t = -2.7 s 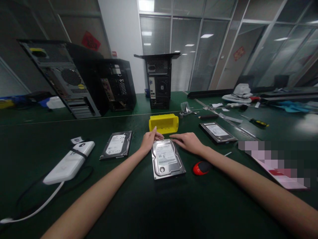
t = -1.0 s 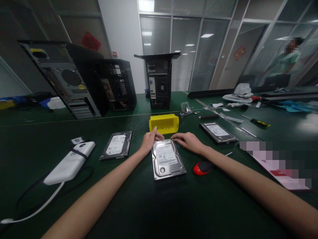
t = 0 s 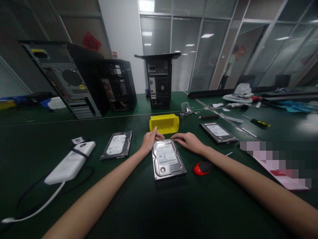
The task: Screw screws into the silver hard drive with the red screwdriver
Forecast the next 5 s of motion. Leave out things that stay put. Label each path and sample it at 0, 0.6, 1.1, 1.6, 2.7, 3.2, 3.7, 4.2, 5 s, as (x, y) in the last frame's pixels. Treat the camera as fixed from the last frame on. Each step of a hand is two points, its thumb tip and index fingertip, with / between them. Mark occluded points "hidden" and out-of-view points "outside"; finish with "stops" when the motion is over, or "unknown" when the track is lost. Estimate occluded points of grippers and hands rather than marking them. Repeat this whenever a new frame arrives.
red and black screwdriver: (208, 165) (208, 165) (218, 165) (209, 74) (177, 110) (176, 111) stops
right hand: (164, 142)/(160, 141) (185, 165)/(172, 153) (205, 179)/(193, 168) (193, 69)/(207, 52) (167, 90)/(163, 97) (165, 91)/(162, 98) (162, 93)/(160, 99) (163, 94)/(159, 97) (161, 95)/(159, 98)

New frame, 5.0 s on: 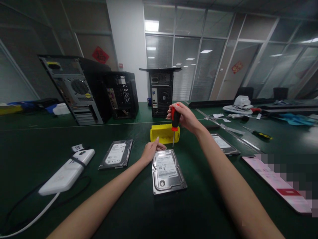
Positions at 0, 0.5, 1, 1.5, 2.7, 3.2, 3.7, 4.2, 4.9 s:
right hand: (163, 108)/(161, 109) (162, 107)/(158, 111) (161, 109)/(163, 111) (155, 110)/(152, 115) (159, 109)/(157, 109) (161, 111)/(157, 112) (159, 110)/(157, 111) (160, 109)/(156, 111) (160, 110)/(163, 115)

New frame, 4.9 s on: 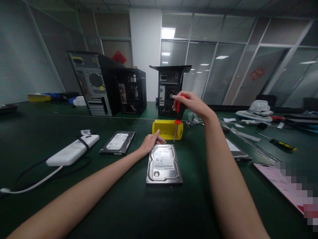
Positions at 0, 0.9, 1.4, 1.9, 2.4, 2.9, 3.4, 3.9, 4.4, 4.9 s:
right hand: (161, 98)/(165, 105) (163, 97)/(160, 103) (162, 98)/(160, 100) (166, 95)/(159, 101) (164, 95)/(163, 103) (163, 97)/(160, 99) (167, 95)/(163, 103) (162, 97)/(162, 103) (162, 97)/(162, 100) (165, 96)/(159, 96)

